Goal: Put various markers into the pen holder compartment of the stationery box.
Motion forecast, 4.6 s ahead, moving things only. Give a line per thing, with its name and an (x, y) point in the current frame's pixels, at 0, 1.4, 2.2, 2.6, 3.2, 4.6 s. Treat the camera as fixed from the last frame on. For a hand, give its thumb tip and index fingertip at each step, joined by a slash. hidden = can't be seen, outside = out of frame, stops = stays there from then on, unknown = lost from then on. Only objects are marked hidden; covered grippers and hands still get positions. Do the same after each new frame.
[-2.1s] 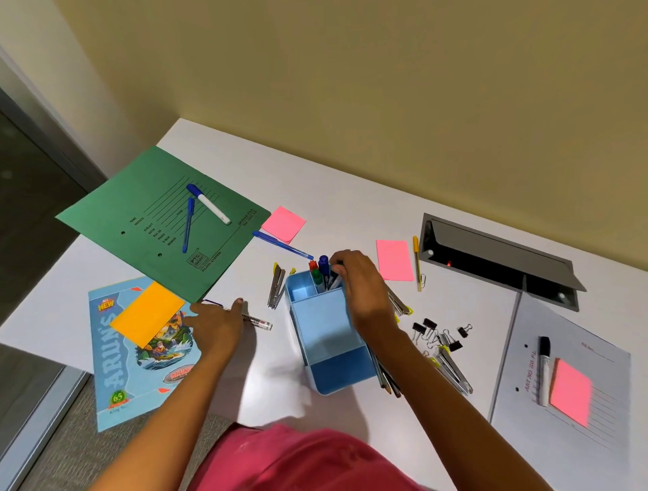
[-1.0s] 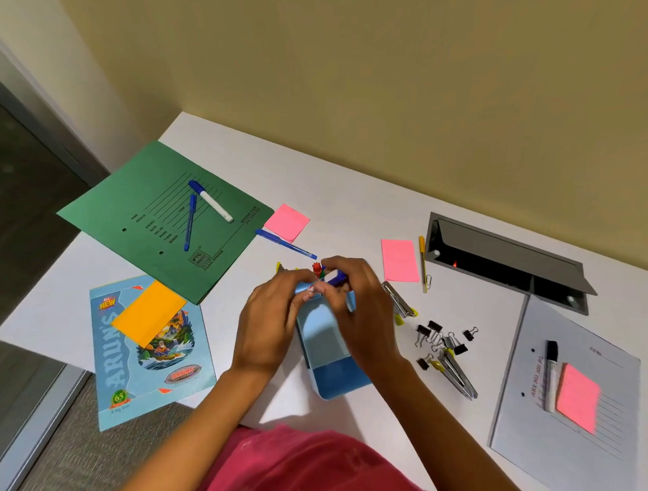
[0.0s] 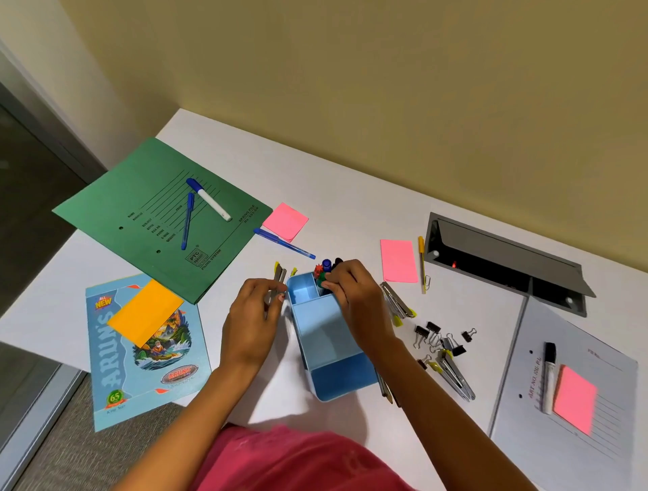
white marker with blue cap: (209, 199) (242, 183) (368, 259) (366, 256) (339, 251) (367, 267)
left hand: (279, 293)/(284, 287) (240, 208)/(229, 215) (300, 284)/(303, 275) (324, 295)/(323, 278) (335, 279)/(330, 275) (342, 289)/(317, 251)
right hand: (331, 279)/(329, 276) (345, 255)/(348, 249) (372, 257)/(373, 248) (363, 250)/(366, 245) (336, 251)/(334, 227) (371, 260)/(370, 242)

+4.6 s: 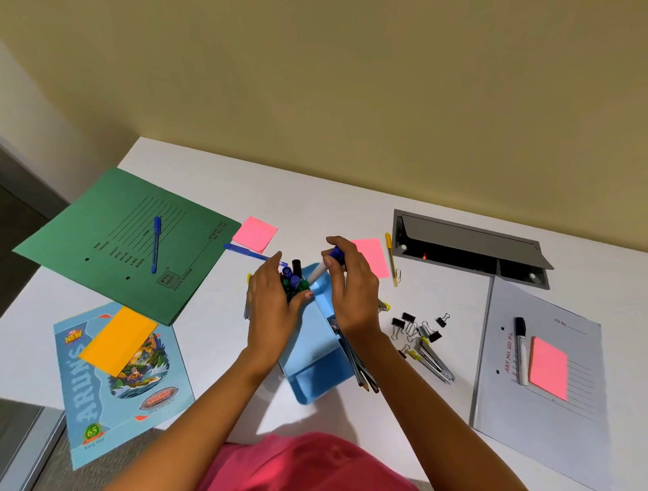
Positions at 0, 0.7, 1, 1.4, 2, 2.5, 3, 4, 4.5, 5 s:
white marker with blue cap: (326, 263) (321, 255) (308, 253) (299, 266) stops
black-capped marker: (521, 350) (521, 350) (521, 350) (521, 350) (521, 350) (506, 336) (374, 243) (285, 260) (283, 263) (283, 265)
left hand: (311, 290)/(283, 256) (311, 293)/(294, 267) (304, 298)/(288, 270) (283, 289)/(284, 270) (282, 285)/(287, 267) (268, 282)/(271, 268) (276, 290)/(270, 273) (275, 286)/(277, 275) (275, 279)/(276, 266) (271, 279)/(273, 266)
right hand: (331, 257)/(329, 240) (330, 248)/(329, 234) (308, 254)/(300, 241) (302, 264)/(294, 251) (478, 310)/(472, 300) (500, 350)/(516, 348) (369, 241)/(368, 243) (280, 263)/(284, 259) (285, 257)/(274, 248) (291, 269)/(278, 259)

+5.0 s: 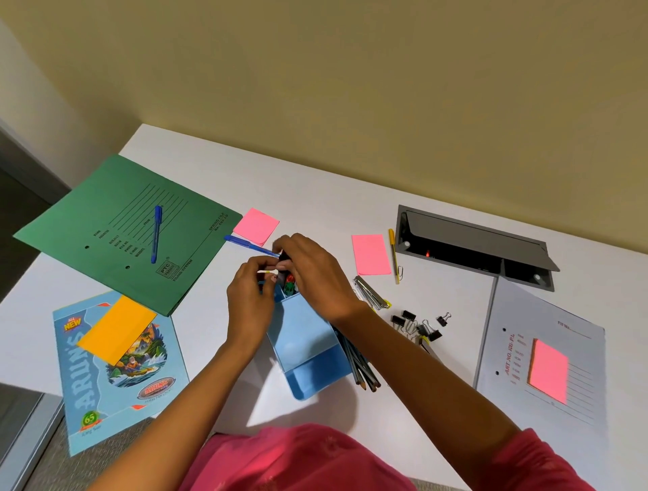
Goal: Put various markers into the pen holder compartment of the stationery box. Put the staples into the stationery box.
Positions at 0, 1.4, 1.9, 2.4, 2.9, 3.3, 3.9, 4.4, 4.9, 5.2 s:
metal stapler with yellow tips: (373, 295) (373, 295) (373, 295) (373, 295) (373, 295) (373, 295) (373, 295) (370, 294) (389, 285) (339, 298)
left hand: (271, 274)/(273, 260) (299, 273)/(294, 288) (287, 272)/(284, 287) (283, 276)/(275, 274) (291, 266)/(283, 279) (291, 268)/(287, 289) (287, 273)/(282, 261) (278, 303)/(284, 288) (291, 309)/(303, 299) (306, 298)/(308, 285)
right hand: (291, 264)/(278, 253) (292, 252)/(280, 255) (292, 266)/(283, 267) (319, 251)/(304, 241) (313, 275)/(308, 268) (314, 275)/(309, 269) (318, 263)/(315, 247) (367, 318)/(382, 306) (389, 285)/(401, 276) (329, 296)/(342, 289)

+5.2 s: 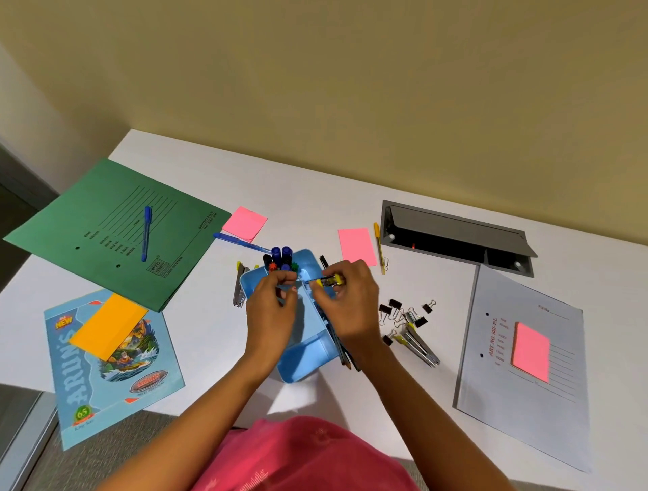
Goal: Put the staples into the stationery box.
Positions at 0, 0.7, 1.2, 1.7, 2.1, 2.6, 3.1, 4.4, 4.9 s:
metal stapler with yellow tips: (417, 345) (417, 345) (417, 345) (406, 334) (378, 280) (320, 283) stops
metal stapler with yellow tips: (239, 284) (239, 284) (239, 284) (239, 284) (239, 284) (239, 284) (239, 284) (241, 278) (230, 262)
left hand: (292, 285)/(294, 273) (308, 301)/(315, 277) (309, 300)/(315, 275) (307, 295)/(313, 279) (283, 295)/(300, 274) (297, 293)/(305, 271) (302, 305)/(309, 288) (238, 301)/(235, 286) (226, 283)/(222, 279)
right hand: (314, 282)/(326, 274) (315, 289)/(319, 285) (401, 340)/(396, 314) (398, 344)/(407, 330) (378, 277)/(386, 261) (307, 283)/(319, 270) (316, 288)/(317, 274) (332, 277)/(328, 277) (343, 262)/(338, 255)

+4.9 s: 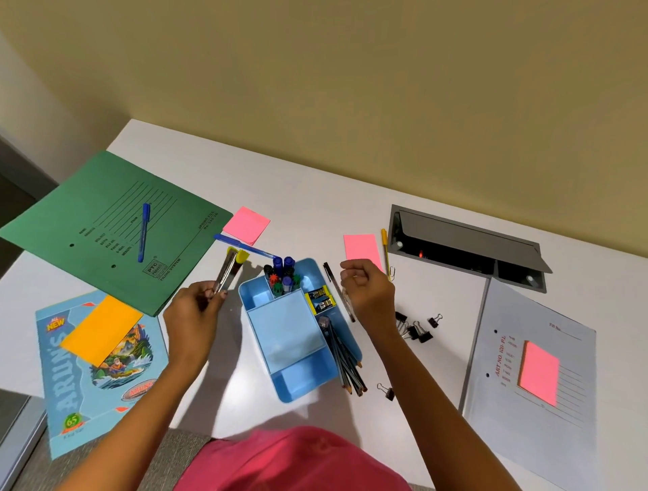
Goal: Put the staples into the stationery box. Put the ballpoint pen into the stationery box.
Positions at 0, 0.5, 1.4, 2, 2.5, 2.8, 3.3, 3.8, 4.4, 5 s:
metal stapler with yellow tips: (229, 271) (330, 287) (316, 280) stops
yellow ballpoint pen: (386, 253) (386, 253) (386, 253) (386, 253) (386, 253) (386, 253) (386, 253) (382, 254) (334, 225) (238, 265)
left hand: (224, 293)/(220, 288) (304, 297)/(312, 283) (297, 306)/(304, 288) (291, 305)/(303, 292) (286, 307)/(302, 296) (284, 306)/(299, 295) (266, 308)/(287, 303) (249, 312)/(269, 304) (291, 276)/(294, 259) (241, 258)/(231, 247)
right hand: (348, 275)/(343, 267) (329, 278)/(330, 267) (308, 281)/(310, 274) (309, 285)/(307, 277) (307, 279)/(315, 278) (306, 274)/(312, 276) (379, 268)/(382, 261) (389, 282)/(395, 283) (336, 283)/(335, 286) (302, 306)/(302, 291)

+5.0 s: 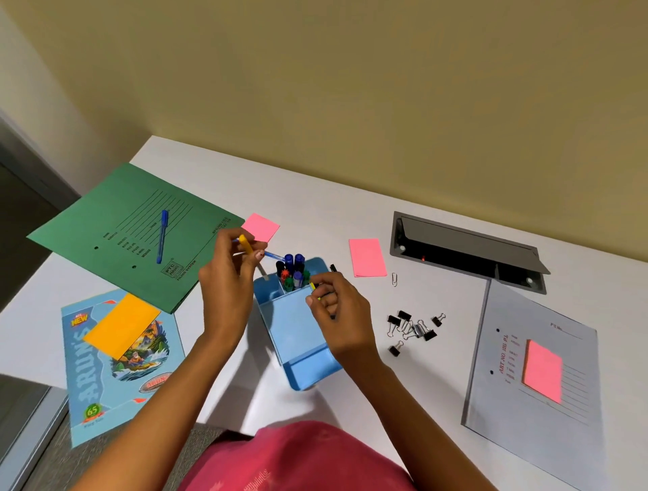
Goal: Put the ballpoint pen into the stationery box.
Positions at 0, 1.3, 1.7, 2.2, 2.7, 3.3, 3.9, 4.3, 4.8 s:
yellow ballpoint pen: (254, 257) (256, 285) stops
black ballpoint pen: (344, 273) (344, 273) (337, 269) (316, 225) (323, 176) (273, 260) (269, 267) stops
blue ballpoint pen: (162, 237) (162, 237) (162, 237) (164, 228) (176, 232) (170, 259) (235, 271) (275, 264) (260, 276)
left hand: (258, 250)/(249, 239) (206, 271)/(208, 266) (173, 271)/(177, 265) (166, 250)/(141, 250) (183, 273)/(187, 266) (184, 294)/(194, 284) (229, 304)/(243, 297) (232, 293)/(240, 274) (225, 302)/(234, 276)
right hand: (313, 295)/(313, 282) (337, 279)/(346, 273) (343, 279)/(347, 281) (331, 248)/(331, 246) (341, 206)/(334, 204) (270, 284)/(272, 284) (255, 271)/(261, 260) (272, 258)/(273, 259) (272, 270)/(267, 262)

